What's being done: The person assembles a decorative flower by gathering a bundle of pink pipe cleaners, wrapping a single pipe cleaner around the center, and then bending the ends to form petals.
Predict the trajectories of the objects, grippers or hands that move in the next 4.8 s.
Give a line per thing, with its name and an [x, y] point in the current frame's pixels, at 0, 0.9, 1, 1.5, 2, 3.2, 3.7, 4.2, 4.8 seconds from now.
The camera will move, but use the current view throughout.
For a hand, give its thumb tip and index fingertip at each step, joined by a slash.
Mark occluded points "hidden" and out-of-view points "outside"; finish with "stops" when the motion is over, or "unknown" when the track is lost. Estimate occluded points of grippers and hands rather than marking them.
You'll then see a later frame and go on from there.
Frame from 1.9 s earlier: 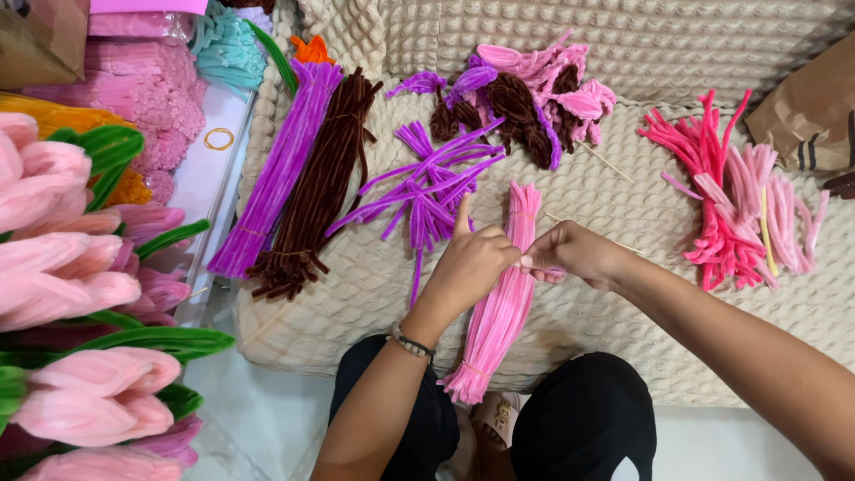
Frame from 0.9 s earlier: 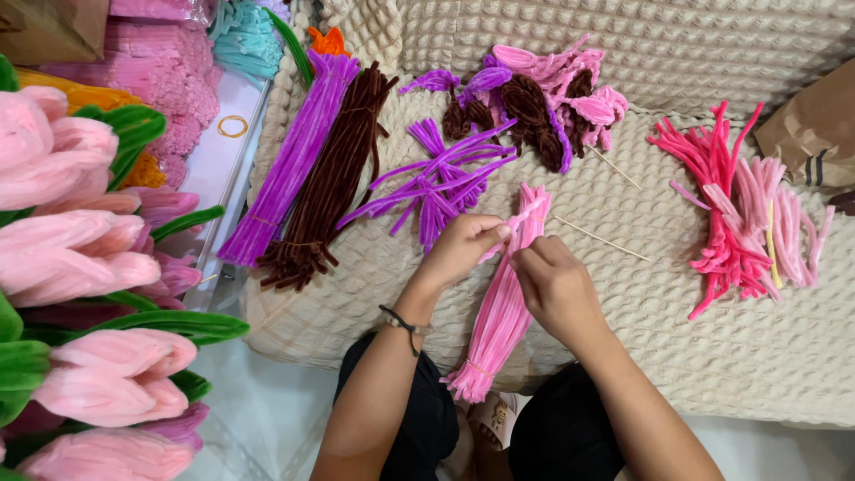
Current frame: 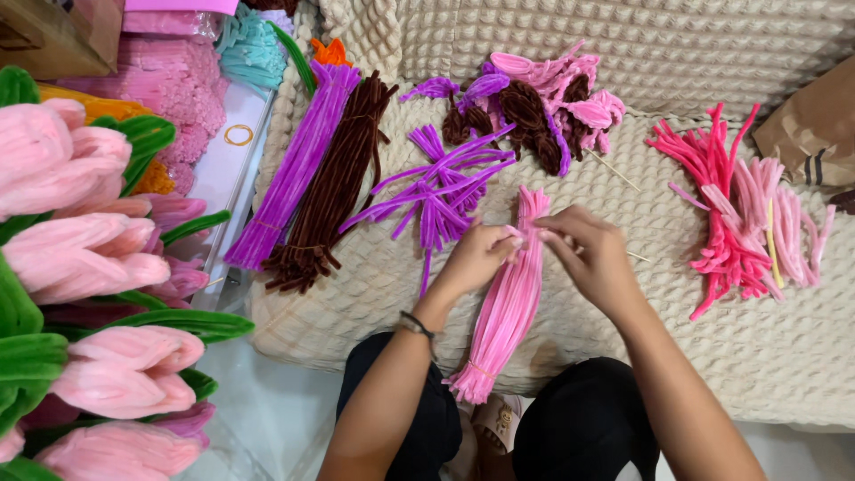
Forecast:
pink pipe cleaner petal: [517, 238] [502, 287] [507, 284] [520, 248] [500, 274] [497, 265] [527, 247] [524, 242] [522, 239]
left hand: [522, 240]/[524, 248] [524, 279]/[519, 292] [521, 278]/[518, 292] [517, 258]/[528, 252] [515, 265]/[526, 265] [513, 253]/[519, 247] [522, 248]/[525, 246] [525, 247]/[531, 237] [521, 246]/[529, 237]
right hand: [537, 236]/[532, 225] [530, 272]/[537, 276] [526, 276]/[540, 282] [544, 246]/[542, 230] [536, 267]/[526, 266] [534, 246]/[531, 240] [542, 244]/[548, 257] [548, 241]/[551, 258] [547, 238]/[552, 250]

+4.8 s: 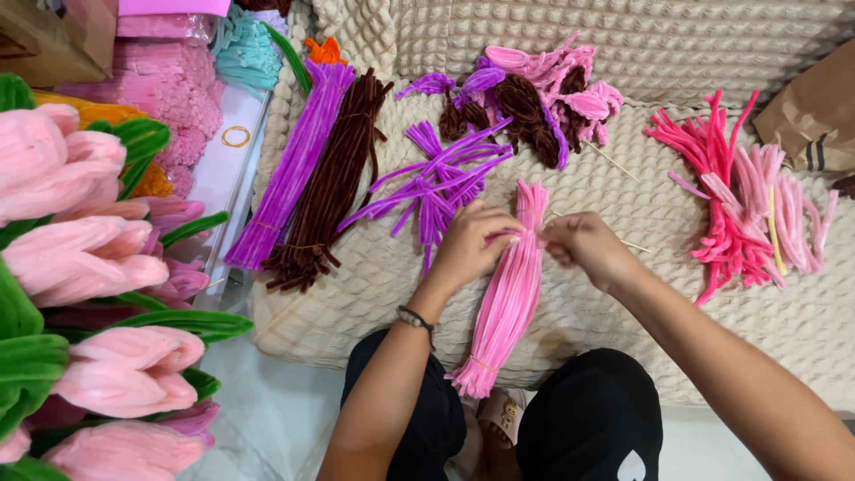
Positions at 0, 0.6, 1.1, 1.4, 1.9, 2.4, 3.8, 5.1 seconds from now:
pink pipe cleaner petal: [518, 234] [507, 252] [527, 235] [511, 225] [517, 206] [534, 190] [518, 190] [536, 182]
left hand: [518, 241]/[525, 232] [527, 237]/[532, 228] [529, 255]/[528, 249] [509, 216]/[509, 204] [517, 202]/[518, 202] [530, 197]/[536, 170] [527, 193]/[523, 190] [540, 186]/[546, 179]
right hand: [543, 232]/[549, 245] [538, 208]/[529, 221] [530, 214]/[534, 235] [509, 238]/[502, 240] [513, 218]/[511, 213] [547, 178]/[556, 159] [526, 193]/[520, 198] [534, 193]/[530, 207]

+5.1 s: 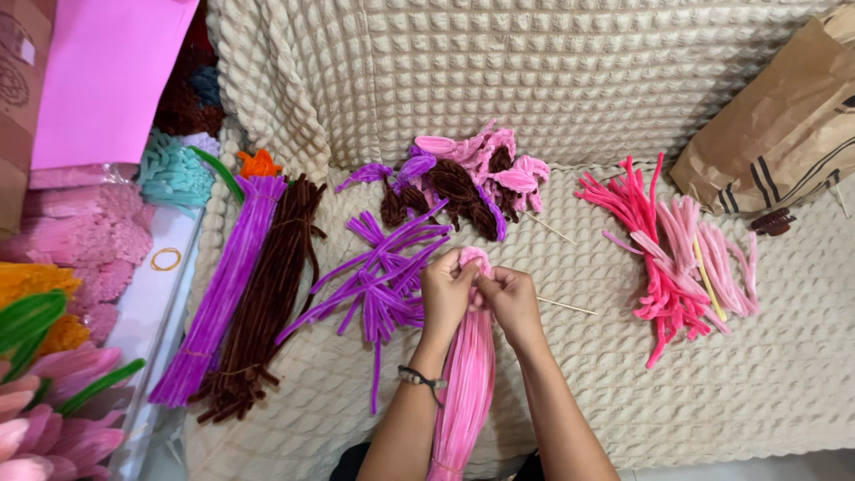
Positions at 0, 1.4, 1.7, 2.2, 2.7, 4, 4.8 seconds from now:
bundle of pink pipe cleaners: [469, 374] [469, 374] [469, 374] [469, 374] [469, 374] [462, 354] [468, 373]
pink pipe cleaner petal: [473, 263] [462, 276] [455, 256] [514, 123] [492, 149] stops
left hand: [477, 267]/[481, 260] [458, 280]/[462, 271] [447, 269]/[434, 253] [451, 263]/[455, 252] [447, 263]/[455, 255] [484, 285]/[459, 254] [491, 316]/[476, 280]
right hand: [473, 273]/[471, 287] [469, 282]/[468, 287] [477, 283]/[472, 279] [512, 146]/[513, 145] [492, 176]/[497, 179] [486, 281]/[490, 262] [549, 249]/[549, 251]

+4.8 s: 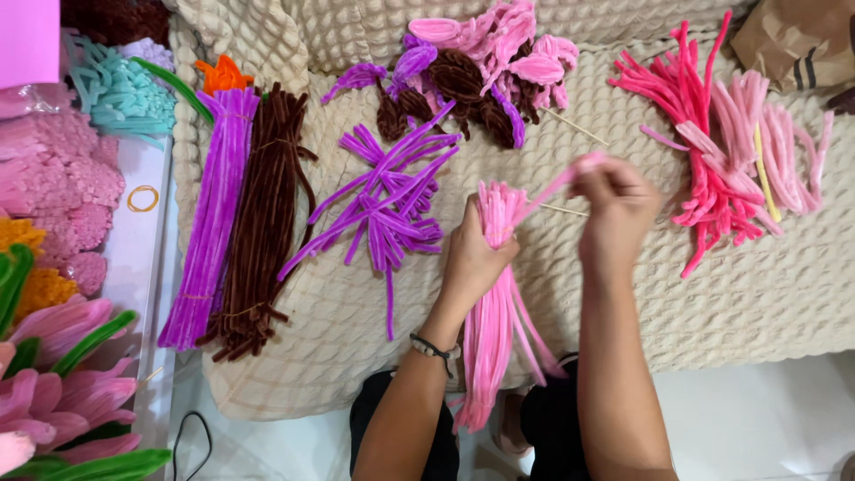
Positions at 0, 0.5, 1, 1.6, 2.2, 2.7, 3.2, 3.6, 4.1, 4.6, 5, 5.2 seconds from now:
bundle of pink pipe cleaners: [490, 305] [498, 315] [487, 280] [475, 299] stops
few long pink pipe cleaner strands: [541, 198] [704, 229] [674, 248] [509, 264] [495, 264] [483, 263] [493, 266] [488, 274] [488, 288] [476, 267] [506, 245] [522, 248]
left hand: [514, 242]/[495, 202] [526, 256]/[516, 210] [480, 191]/[437, 159] [516, 214]/[516, 184] [495, 218]/[501, 218] [494, 221]/[502, 211] [495, 207]/[502, 204] [497, 210]/[505, 223] [493, 214]/[498, 207] [490, 216]/[499, 208] [510, 245]/[517, 243] [515, 258]/[524, 255]
right hand: [582, 159]/[584, 162] outside [745, 194]/[732, 190] [505, 194]/[510, 200] [489, 206]/[484, 206] [486, 206]/[478, 213] [491, 202]/[477, 193] [492, 199]/[483, 197] [497, 193]/[485, 195] [484, 204]/[478, 204] [562, 166]/[548, 167] [625, 153]/[613, 154]

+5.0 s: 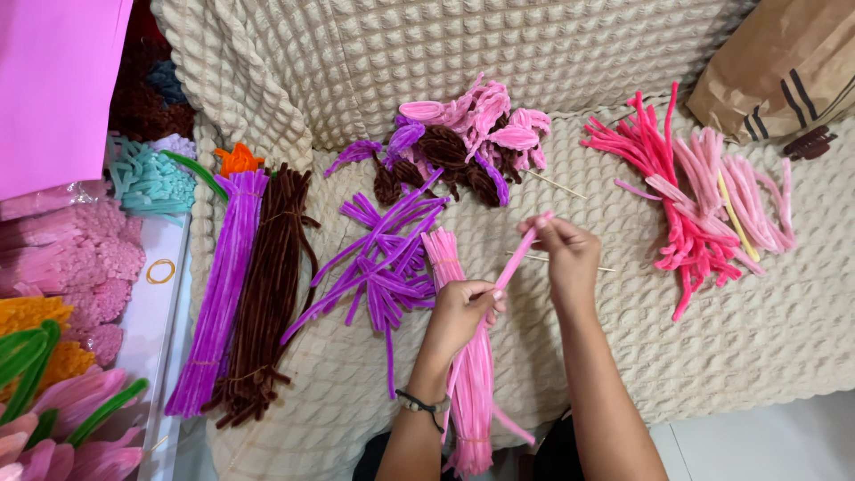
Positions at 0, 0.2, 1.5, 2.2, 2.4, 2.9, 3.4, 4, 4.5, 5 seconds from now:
few long pink pipe cleaner strands: [494, 294] [510, 296] [519, 239] [512, 235] [516, 234] [500, 235] [474, 262] [466, 269] [464, 318] [466, 314]
left hand: [498, 294]/[505, 291] [504, 306]/[512, 303] [432, 253]/[450, 252] [392, 249]/[399, 242] [395, 250]/[401, 241] [383, 252]/[387, 242] [427, 257]/[422, 235] [463, 265]/[472, 232] [470, 270]/[467, 250] [472, 268]/[474, 260]
right hand: [537, 219]/[525, 220] [594, 204]/[583, 205] [622, 205]/[610, 204] [610, 204]/[602, 202] [612, 205]/[604, 203] [604, 203]/[593, 203] [515, 233]/[510, 229] [469, 259]/[465, 257] [471, 265]/[461, 261] [472, 273]/[463, 269]

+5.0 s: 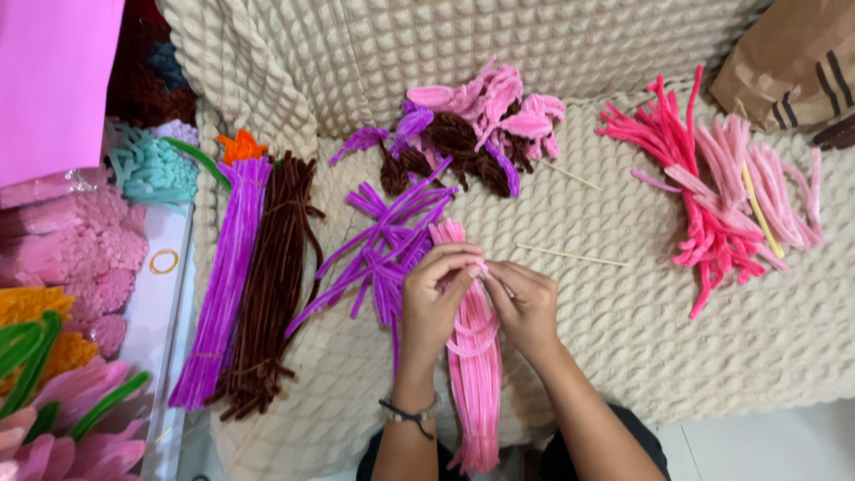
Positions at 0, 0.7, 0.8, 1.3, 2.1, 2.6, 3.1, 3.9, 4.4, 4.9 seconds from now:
few long pink pipe cleaner strands: [474, 314] [488, 323] [486, 324] [486, 330] [415, 282] [401, 292] [414, 290] [399, 302] [427, 278] [433, 270]
left hand: [481, 266]/[484, 257] [495, 265]/[498, 261] [496, 267]/[499, 264] [493, 264]/[500, 256] [350, 255]/[351, 250] [342, 265]/[336, 261] [361, 254]/[352, 257] [341, 272]/[330, 269] [359, 244]/[364, 240] [359, 236]/[365, 234]
right hand: [481, 271]/[471, 266] [497, 273]/[496, 263] [496, 273]/[495, 263] [494, 274]/[492, 282] [448, 317]/[445, 318] [443, 325]/[429, 304] [467, 328]/[459, 307] [448, 329]/[440, 325] [477, 305]/[474, 294] [484, 292]/[485, 279]

